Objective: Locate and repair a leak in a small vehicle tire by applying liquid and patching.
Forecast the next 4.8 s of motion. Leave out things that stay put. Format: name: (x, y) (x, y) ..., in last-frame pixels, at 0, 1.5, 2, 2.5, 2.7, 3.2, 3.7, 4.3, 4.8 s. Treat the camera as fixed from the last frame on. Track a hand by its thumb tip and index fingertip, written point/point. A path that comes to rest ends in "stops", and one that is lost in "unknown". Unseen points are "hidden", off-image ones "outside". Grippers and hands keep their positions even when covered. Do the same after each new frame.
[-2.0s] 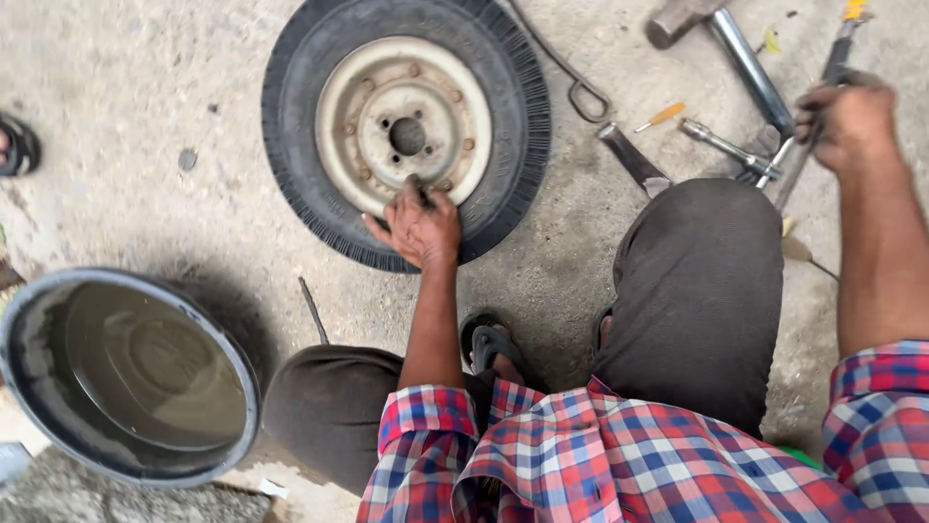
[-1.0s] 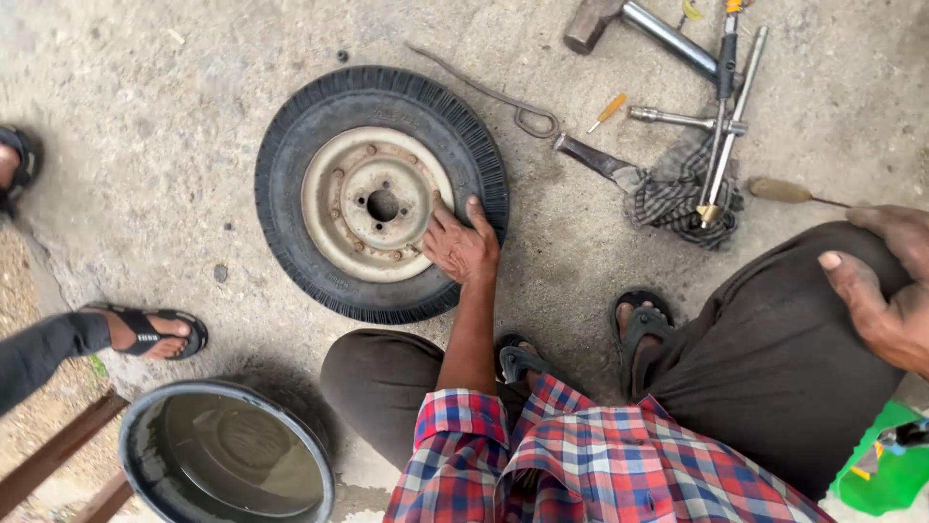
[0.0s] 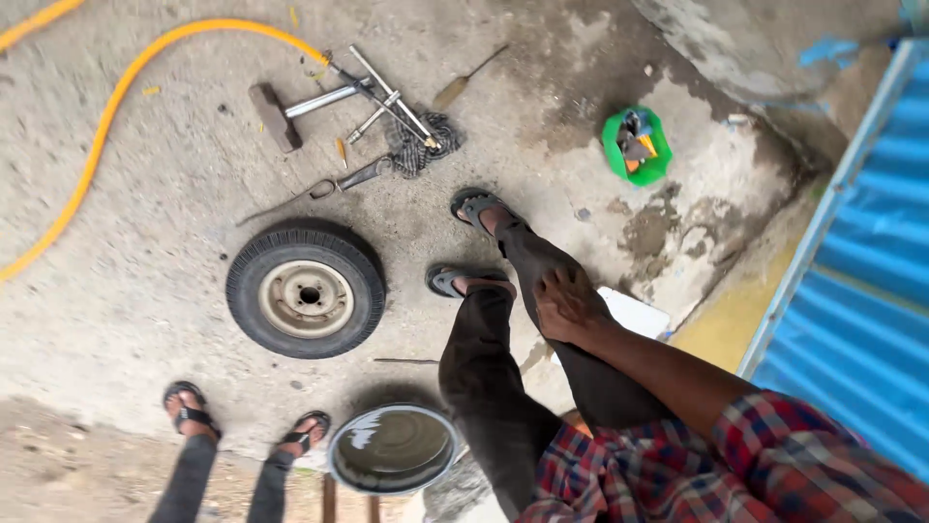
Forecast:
small tire on a cream rim: (306, 291) (306, 291) (306, 291) (306, 291) (306, 291) (306, 291) (306, 291) (117, 487) (128, 478)
red-handled dial pressure gauge: hidden hidden hidden (578, 375) (587, 404) (566, 408) (300, 393) (177, 368) (128, 388)
left hand: (118, 414)/(92, 411) (400, 486)/(379, 481) (433, 497)/(417, 491) outside outside outside (283, 489)/(272, 504) (121, 485)/(117, 502) (174, 453)/(141, 484)

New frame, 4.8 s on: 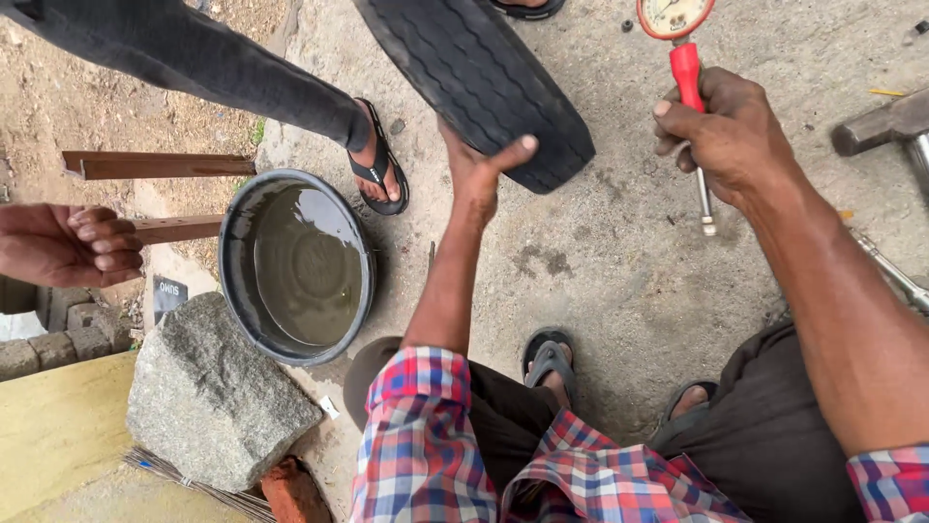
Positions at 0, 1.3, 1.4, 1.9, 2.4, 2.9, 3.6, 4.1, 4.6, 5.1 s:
small tire on a cream rim: (476, 80) (552, 206) (560, 209) (587, 197) (588, 209) stops
red-handled dial pressure gauge: (681, 41) (626, 115) (622, 121) (594, 122) (606, 193) (606, 220) (645, 200) (640, 210) outside (911, 327)
left hand: (530, 143)/(445, 97) (442, 291)/(474, 278) (448, 291)/(478, 273) (489, 287)/(501, 286) (548, 266)/(529, 247) (547, 259)/(533, 239) (556, 258)/(554, 252) (557, 256)/(552, 250) (551, 267)/(549, 252) (558, 259)/(554, 258)

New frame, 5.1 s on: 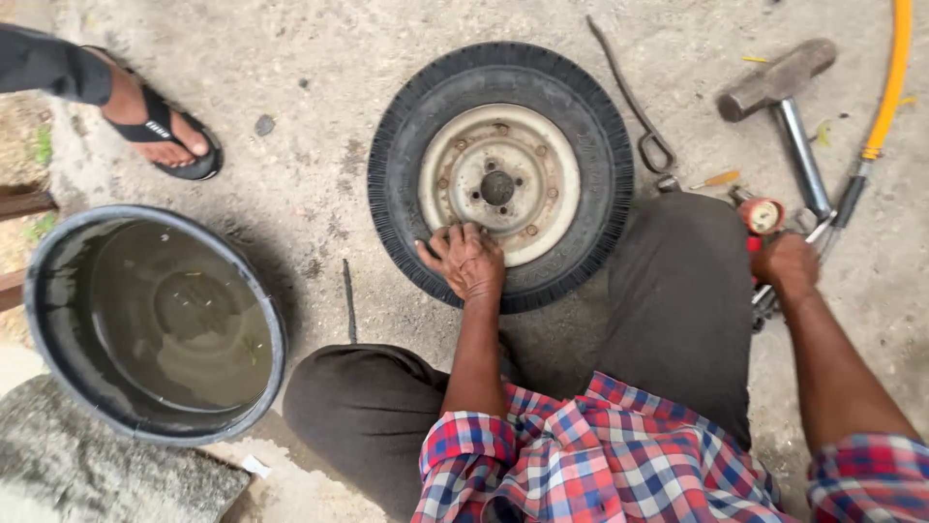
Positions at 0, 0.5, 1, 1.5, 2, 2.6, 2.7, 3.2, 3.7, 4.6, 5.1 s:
small tire on a cream rim: (501, 177) (520, 187) (492, 176) (436, 286) (493, 226) (532, 185) (526, 184) (559, 156) (522, 156) (536, 178) (529, 153)
red-handled dial pressure gauge: (759, 224) hidden hidden hidden hidden hidden hidden hidden (767, 198) stops
left hand: (479, 236)/(475, 235) (502, 259)/(486, 242) (455, 260)/(440, 250) (221, 225)/(247, 196) (349, 232)/(379, 227) (456, 174)/(438, 143) (443, 163)/(430, 133) (447, 156)/(454, 107) (447, 181)/(471, 144) (410, 157)/(430, 94) (477, 135)/(419, 76)

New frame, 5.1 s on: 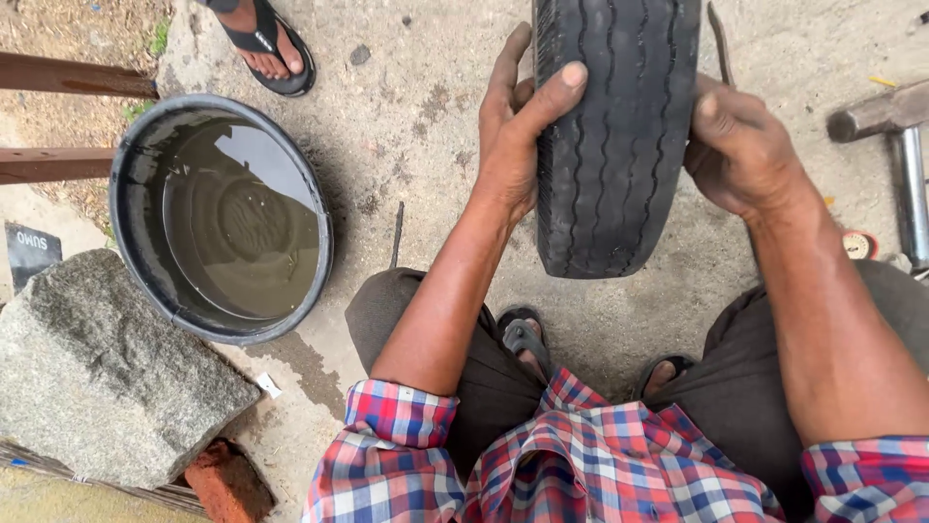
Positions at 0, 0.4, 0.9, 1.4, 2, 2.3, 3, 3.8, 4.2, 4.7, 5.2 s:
small tire on a cream rim: (613, 128) (572, 133) (549, 94) (556, 88) (574, 96) (569, 121) (639, 134) (558, 126) (506, 115) (466, 86) (454, 72)
left hand: (572, 84)/(525, 24) (497, 58)/(495, 21) (502, 99)/(478, 41) (503, 108)/(490, 44) (521, 127)/(503, 49) (514, 67)/(487, 16) (545, 66)/(593, 84) (475, 34)/(498, 1) (393, 40)/(438, 16) (336, 49)/(394, 12) (335, 47)/(391, 12)
right hand: (705, 103)/(649, 82) (643, 164)/(612, 109) (614, 209)/(607, 94) (605, 230)/(623, 92) (623, 184)/(638, 137) (626, 194)/(626, 92) (747, 84)/(666, 48) (666, 134)/(697, 50) (546, 201)/(552, 126) (499, 145)/(499, 74) (478, 124)/(491, 46)

